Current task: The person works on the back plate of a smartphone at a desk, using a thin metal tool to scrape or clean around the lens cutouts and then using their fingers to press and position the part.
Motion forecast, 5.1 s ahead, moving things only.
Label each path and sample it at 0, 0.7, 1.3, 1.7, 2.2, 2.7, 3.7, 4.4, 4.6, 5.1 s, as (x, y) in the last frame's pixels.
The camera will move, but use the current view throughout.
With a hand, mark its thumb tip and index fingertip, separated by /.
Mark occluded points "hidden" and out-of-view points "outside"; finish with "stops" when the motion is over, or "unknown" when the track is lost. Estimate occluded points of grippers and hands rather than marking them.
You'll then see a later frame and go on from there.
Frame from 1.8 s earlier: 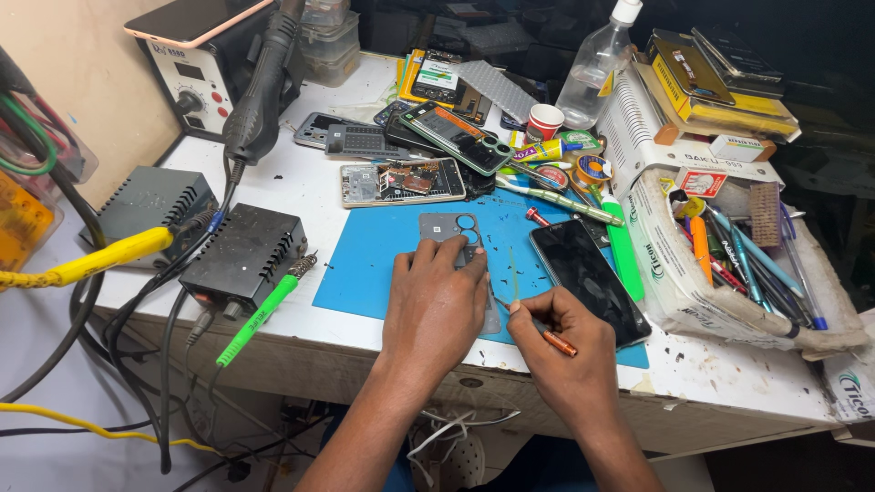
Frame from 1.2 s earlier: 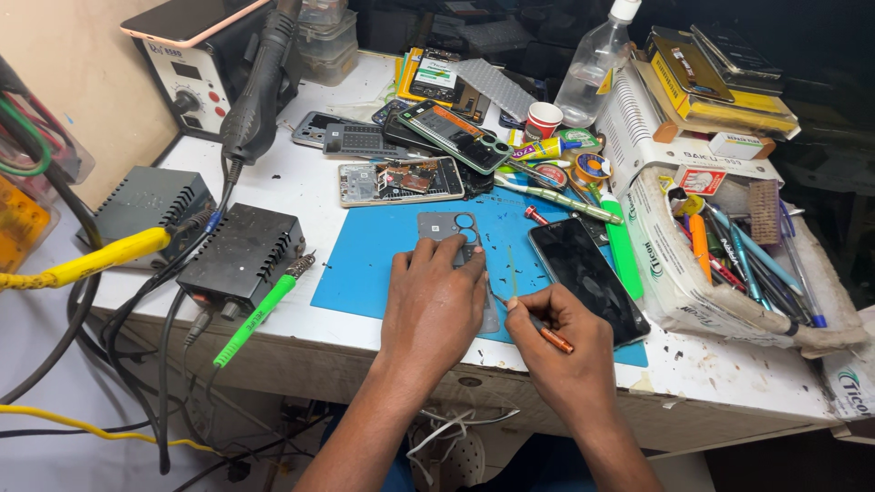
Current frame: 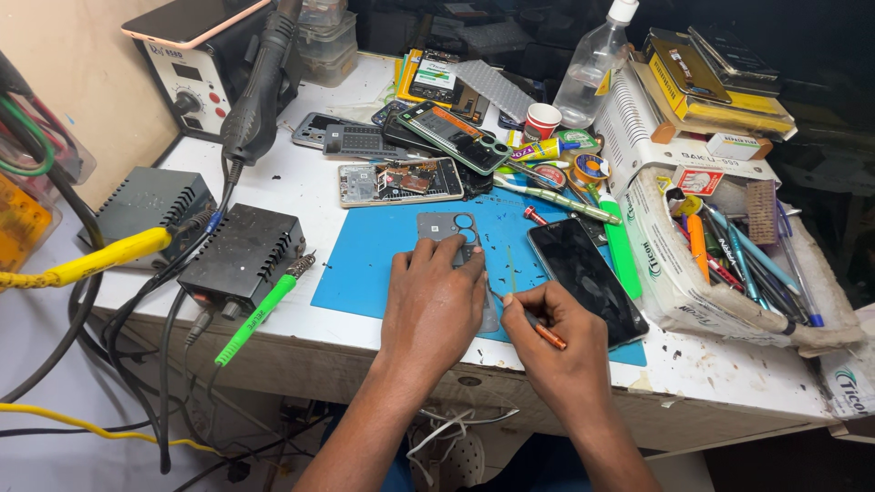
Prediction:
thin copper-handled metal scraping tool: (530, 321) (536, 323) (535, 325) (533, 323) (545, 311) (512, 296) (540, 323) (526, 323) (526, 321) (526, 315)
right hand: (509, 303)/(513, 313) (512, 303)/(515, 312) (511, 305)/(514, 315) (509, 304)/(514, 314) (520, 297)/(520, 283) (498, 301)/(502, 285) (515, 308)/(518, 307) (505, 308)/(509, 311) stops

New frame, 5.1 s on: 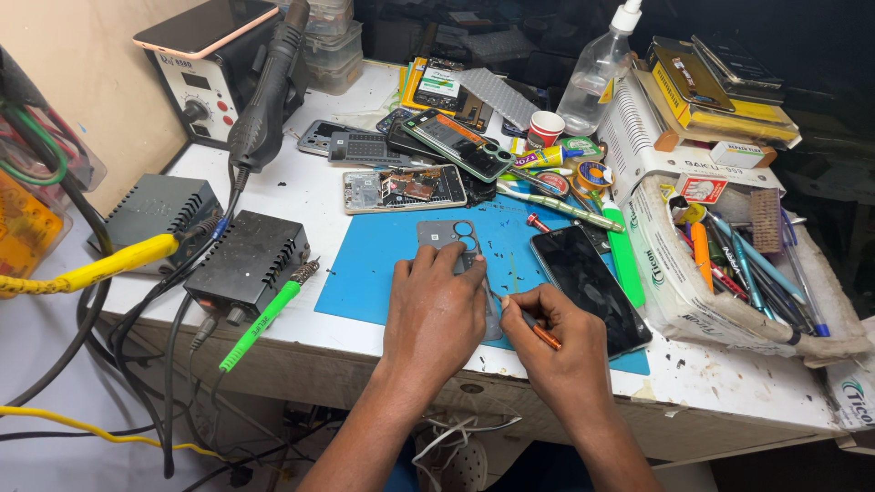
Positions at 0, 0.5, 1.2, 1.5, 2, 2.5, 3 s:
thin copper-handled metal scraping tool: (528, 321) (541, 330) (539, 331) (539, 331) (537, 332) (548, 329) (522, 312)
right hand: (508, 307)/(510, 312) (518, 312)/(521, 322) (512, 312)/(517, 320) (514, 311)/(518, 321) (516, 314)/(519, 322) (524, 305)/(529, 307) (501, 302)/(511, 292)

